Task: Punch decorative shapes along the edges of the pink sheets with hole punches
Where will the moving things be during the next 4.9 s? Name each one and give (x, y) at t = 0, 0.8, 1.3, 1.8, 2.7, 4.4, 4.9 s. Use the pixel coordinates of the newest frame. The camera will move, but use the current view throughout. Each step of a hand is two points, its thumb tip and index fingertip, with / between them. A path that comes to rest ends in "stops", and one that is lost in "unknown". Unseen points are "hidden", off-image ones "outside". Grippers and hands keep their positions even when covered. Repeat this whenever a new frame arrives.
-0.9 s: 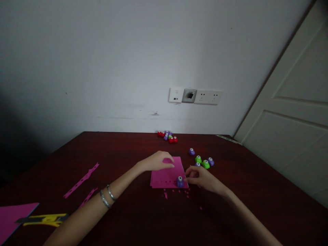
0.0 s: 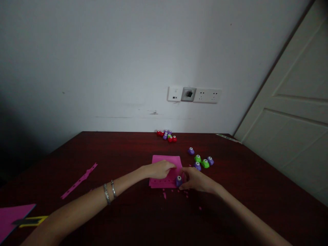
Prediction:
purple craft hole punch: (179, 181) (179, 181) (179, 182) (180, 183) (179, 181) (205, 172) (205, 173)
left hand: (171, 171)/(177, 174) (179, 171)/(174, 176) (184, 180)/(175, 183) (184, 182)/(176, 182) (160, 162)/(159, 159) stops
right hand: (181, 189)/(180, 180) (178, 176)/(189, 182) (179, 179)/(188, 183) (175, 179)/(181, 183) (176, 182)/(182, 185) (203, 173)/(208, 177) (201, 169)/(210, 178)

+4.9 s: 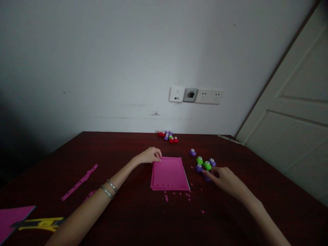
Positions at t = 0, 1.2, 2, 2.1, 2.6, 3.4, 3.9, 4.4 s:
red craft hole punch: (157, 133) hidden (158, 133) (159, 133) (158, 133) (175, 161) (184, 174) (185, 177)
left hand: (162, 161)/(161, 159) (163, 133)/(161, 132) (162, 135)/(160, 136) (162, 134)/(160, 135) (162, 134)/(161, 135) (174, 163)/(178, 157) (183, 177)/(186, 174) (162, 161)/(162, 155)
right hand: (204, 171)/(212, 181) (191, 180)/(195, 190) (191, 180)/(195, 190) (191, 180)/(195, 190) (190, 179)/(195, 189) (189, 178)/(195, 189) (186, 174)/(182, 180) (185, 173)/(184, 181)

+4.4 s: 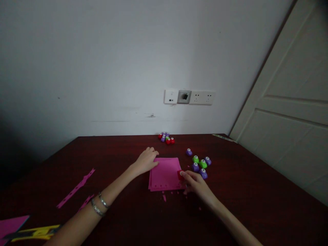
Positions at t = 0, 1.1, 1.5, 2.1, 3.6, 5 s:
red craft hole punch: (181, 175) (187, 171) (187, 173) (186, 173) stops
pink paper sheet with punched edge: (167, 173) (165, 165) (165, 162) (165, 163) (164, 163) (165, 160)
left hand: (159, 162)/(159, 156) (157, 154)/(157, 157) (156, 152)/(156, 155) (156, 152)/(156, 155) (156, 152)/(156, 155) (156, 149)/(157, 152)
right hand: (181, 172)/(181, 180) (186, 167)/(185, 174) (186, 168)/(185, 176) stops

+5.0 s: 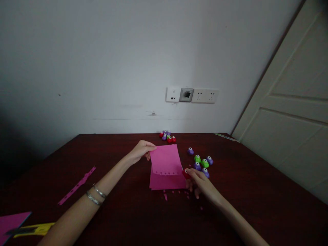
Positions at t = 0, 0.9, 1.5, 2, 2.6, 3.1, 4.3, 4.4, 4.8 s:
red craft hole punch: (186, 174) (186, 173) (188, 169) (188, 169) (189, 174) (182, 179) (186, 170) (183, 172) (180, 173)
pink paper sheet with punched edge: (166, 159) (166, 157) (166, 156) (166, 156) (162, 169) (165, 180) (175, 144) (175, 144) (180, 147)
left hand: (157, 148)/(158, 150) (157, 148)/(158, 149) (156, 147)/(157, 148) (156, 147)/(158, 148) (157, 154)/(158, 155) (162, 160)/(162, 163) (164, 149)/(165, 150) (164, 149)/(165, 149) (168, 151)/(169, 153)
right hand: (185, 169)/(186, 178) (185, 169)/(186, 177) (188, 166)/(188, 173) (189, 165)/(188, 173) (189, 169)/(187, 175) (183, 178)/(185, 185) (188, 171)/(183, 173) (185, 173)/(180, 176) (181, 176)/(177, 177)

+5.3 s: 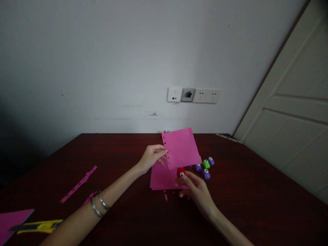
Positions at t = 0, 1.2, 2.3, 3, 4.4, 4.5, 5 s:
red craft hole punch: (181, 173) (182, 174) (179, 177) (180, 178) (182, 181) (182, 181) (181, 178)
pink paper sheet with punched edge: (181, 148) (184, 152) (187, 156) (188, 157) (191, 159) (192, 159) (191, 157)
left hand: (168, 152)/(168, 153) (171, 155)/(170, 158) (175, 158)/(173, 162) (175, 159)/(174, 163) (178, 162)/(175, 166) (178, 162)/(175, 166) (177, 160)/(175, 164)
right hand: (182, 176)/(179, 177) (183, 175)/(180, 178) (180, 177)/(179, 183) (179, 178)/(180, 185) (181, 178)/(183, 192) (181, 178)/(184, 193) (180, 175)/(183, 186)

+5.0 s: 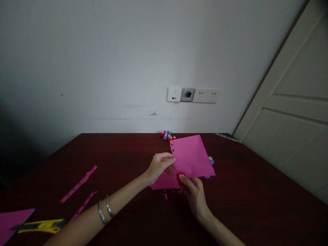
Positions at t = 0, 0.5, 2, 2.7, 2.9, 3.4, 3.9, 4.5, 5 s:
red craft hole punch: (181, 178) (172, 168) (214, 172) stops
pink paper sheet with punched edge: (191, 156) (179, 147) (169, 167) (171, 151) (173, 149) (181, 157) (181, 156) (181, 159) (170, 158)
left hand: (177, 159)/(175, 164) (168, 150)/(167, 152) (159, 166)/(156, 170) (160, 153)/(160, 154) (163, 153)/(161, 154) (169, 158)/(168, 161) (170, 159)/(168, 160) (169, 160)/(167, 161) (161, 159)/(160, 160)
right hand: (180, 175)/(183, 186) (173, 167)/(171, 174) (211, 169)/(213, 172) (199, 166)/(201, 171) (175, 177)/(172, 172) (173, 175)/(173, 179) (172, 177)/(172, 181) (173, 177)/(172, 180) (180, 177)/(177, 175)

